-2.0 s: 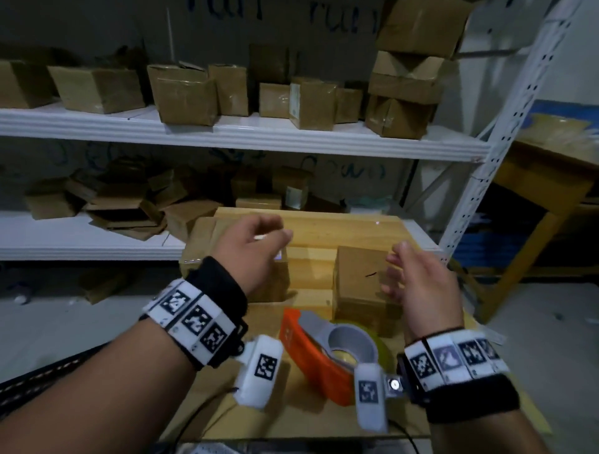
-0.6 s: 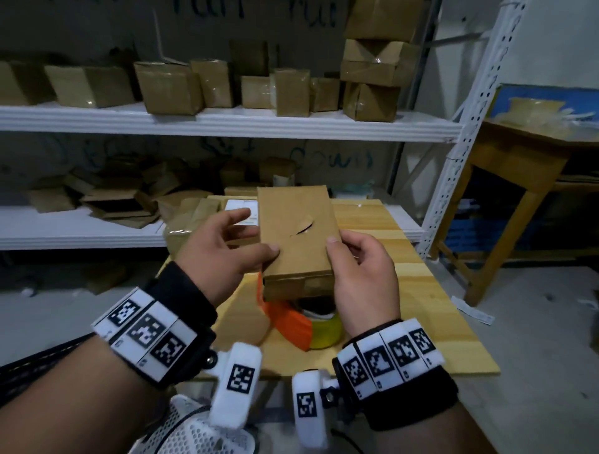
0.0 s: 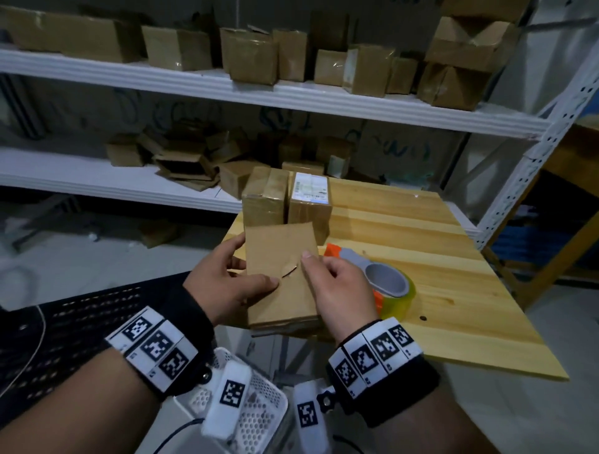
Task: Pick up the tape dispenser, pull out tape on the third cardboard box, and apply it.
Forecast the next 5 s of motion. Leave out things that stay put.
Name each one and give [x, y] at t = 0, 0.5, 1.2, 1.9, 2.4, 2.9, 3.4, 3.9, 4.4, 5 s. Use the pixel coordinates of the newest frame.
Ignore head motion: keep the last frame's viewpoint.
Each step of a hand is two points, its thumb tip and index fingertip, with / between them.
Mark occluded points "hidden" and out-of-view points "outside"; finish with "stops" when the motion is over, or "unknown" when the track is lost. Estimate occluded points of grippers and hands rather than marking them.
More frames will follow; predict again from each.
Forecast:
orange tape dispenser with tape roll: [376, 281] [376, 281] [376, 281] [357, 279] [377, 252] [357, 254] [353, 259] [347, 263] [342, 261] [375, 252]
left hand: [281, 280]/[255, 234] [284, 279]/[257, 237] [275, 275]/[251, 243] [287, 280]/[264, 237] [292, 280]/[260, 238] [284, 210]/[299, 233] [307, 238]/[308, 261] [299, 246]/[308, 253] [293, 238]/[291, 256] [237, 216]/[236, 243]
right hand: [302, 248]/[299, 276] [288, 250]/[297, 259] [288, 247]/[294, 262] [332, 265]/[359, 254] [390, 229]/[382, 236] [361, 227]/[361, 243] [354, 235]/[353, 244] [348, 241]/[349, 247] [336, 241]/[345, 249] [351, 223]/[372, 240]

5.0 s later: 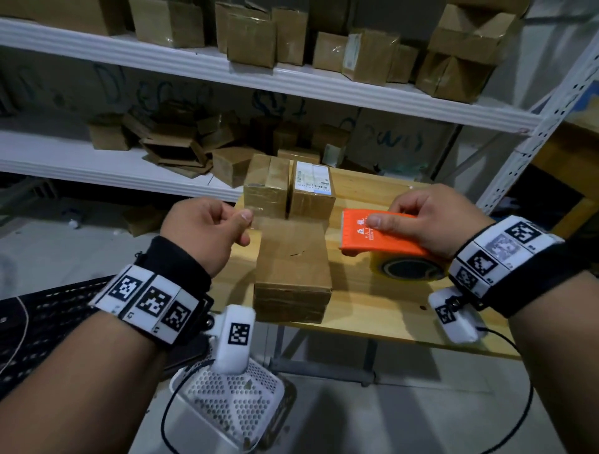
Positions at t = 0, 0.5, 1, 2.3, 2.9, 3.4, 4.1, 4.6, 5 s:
small brown cardboard box: [292, 273] [292, 273] [277, 265] [285, 253] [285, 253] [275, 262] [277, 260] [271, 256] [280, 258]
orange tape dispenser with tape roll: [391, 245] [371, 264] [353, 273] [367, 284] [372, 282] [347, 278] [340, 277] [364, 286] [351, 282]
left hand: [248, 207]/[247, 234] [253, 248]/[249, 274] [286, 229]/[273, 223] [305, 287]/[284, 231] [290, 262]/[267, 225] [251, 251]/[254, 267] [296, 277]/[266, 233] [274, 252]/[253, 225] [262, 242]/[264, 246]
right hand: [369, 216]/[383, 232] [341, 230]/[364, 248] [325, 232]/[348, 258] [340, 285]/[356, 264] [347, 280]/[360, 266] [320, 272]/[337, 265] [314, 269]/[330, 263] [340, 278]/[351, 268] [330, 264]/[339, 267]

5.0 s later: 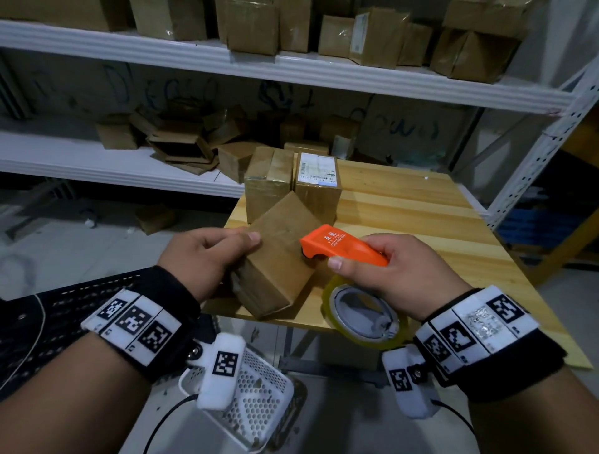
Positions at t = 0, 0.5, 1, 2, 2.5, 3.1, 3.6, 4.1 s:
small brown cardboard box: [275, 255] [274, 255] [262, 258] [274, 260] [270, 250] [273, 245] [271, 241] [262, 251]
orange tape dispenser with tape roll: [354, 281] [333, 273] [319, 269] [359, 286] [349, 280] [320, 286] [320, 272] [333, 278]
left hand: [258, 237]/[261, 242] [250, 245]/[268, 214] [291, 286]/[257, 237] [288, 265]/[259, 233] [257, 238]/[253, 239] [264, 242]/[265, 209] [280, 285]/[247, 206] [268, 258]/[239, 220]
right hand: [329, 260]/[342, 264] [301, 261]/[328, 263] [290, 255]/[319, 257] [333, 276]/[345, 264] [327, 272]/[337, 260] [289, 272]/[311, 270] [294, 254]/[318, 259] [309, 260]/[325, 259]

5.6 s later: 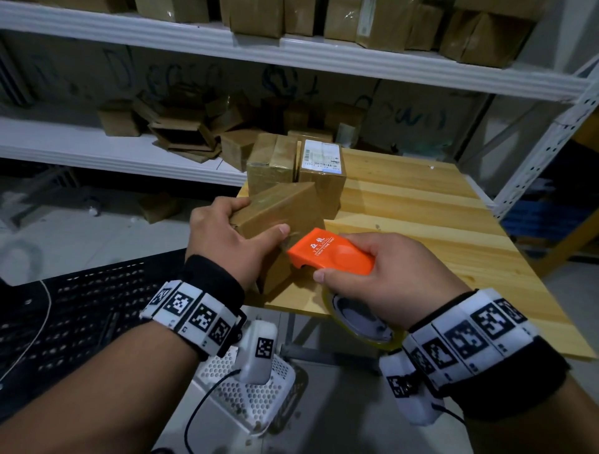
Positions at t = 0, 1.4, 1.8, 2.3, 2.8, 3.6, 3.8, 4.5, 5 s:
small brown cardboard box: [277, 238] [282, 240] [278, 241] [285, 248] [294, 256] [304, 244] [301, 242] [287, 237] [286, 245]
orange tape dispenser with tape roll: [344, 281] [398, 261] stops
left hand: [286, 227]/[244, 196] [253, 214]/[245, 202] [248, 213]/[243, 205] [257, 221]/[249, 207] [302, 258]/[261, 212] [309, 287]/[272, 206] [288, 248]/[272, 206] [253, 211]/[273, 220] [242, 206]/[269, 220]
right hand: [308, 271]/[326, 243] [337, 215]/[336, 170] [254, 292]/[289, 216] [274, 324]/[298, 245] [331, 218]/[324, 217] [326, 222]/[318, 208] [332, 226]/[318, 210] [327, 220]/[314, 199] [287, 229]/[318, 200]

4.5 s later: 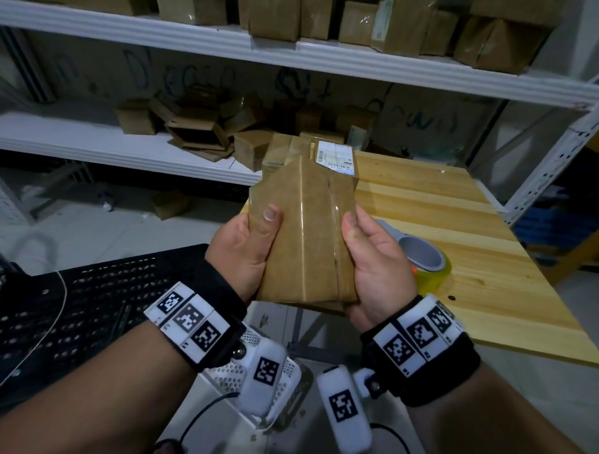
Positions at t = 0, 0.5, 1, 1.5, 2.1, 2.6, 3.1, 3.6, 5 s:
small brown cardboard box: [303, 234] [301, 242] [303, 244] [315, 256] [305, 230] [298, 241] [296, 245] [297, 232] [308, 254]
left hand: [273, 207]/[289, 218] [261, 203]/[285, 217] [254, 183]/[300, 202] [295, 220]/[299, 205] [260, 202]/[294, 214] [256, 204]/[276, 228] [274, 217]/[287, 229] [250, 201]/[265, 213] [266, 220]/[255, 204]
right hand: [342, 219]/[329, 198] [304, 226]/[333, 200] [339, 218]/[325, 206] [388, 199]/[321, 218] [372, 208]/[328, 220] [336, 227]/[329, 213] [327, 227]/[328, 214] [341, 229]/[333, 224] [347, 229]/[367, 249]

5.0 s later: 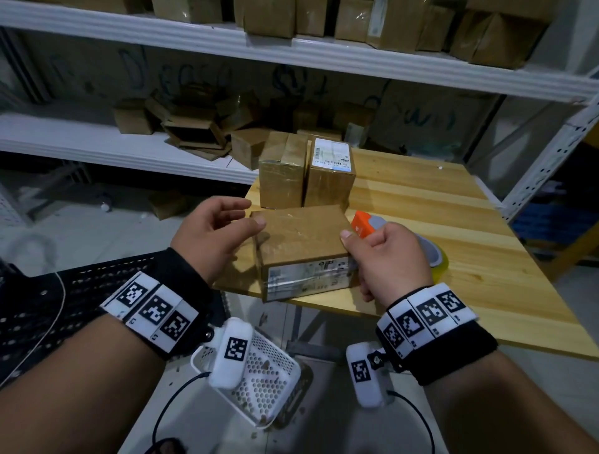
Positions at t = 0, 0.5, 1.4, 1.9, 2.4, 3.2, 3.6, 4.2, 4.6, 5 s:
orange tape dispenser with tape roll: [402, 251] [402, 251] [393, 249] [422, 202] [378, 208] [399, 221] [404, 234] [394, 244] [395, 246] [385, 247]
left hand: [262, 217]/[251, 202] [262, 231]/[257, 209] [278, 238]/[275, 221] [277, 234]/[276, 217] [313, 170]/[327, 199] [289, 177]/[291, 198] [263, 183]/[264, 206] [266, 201]/[265, 222] [269, 199]/[263, 215] [295, 201]/[287, 182]
right hand: [344, 226]/[364, 246] [383, 201]/[391, 224] [364, 248]/[390, 232] [420, 166]/[433, 187] [386, 184]/[381, 191] [395, 192]/[397, 205] [393, 199]/[402, 215] [378, 210]/[390, 226] [379, 210]/[391, 228] [369, 210]/[382, 230]

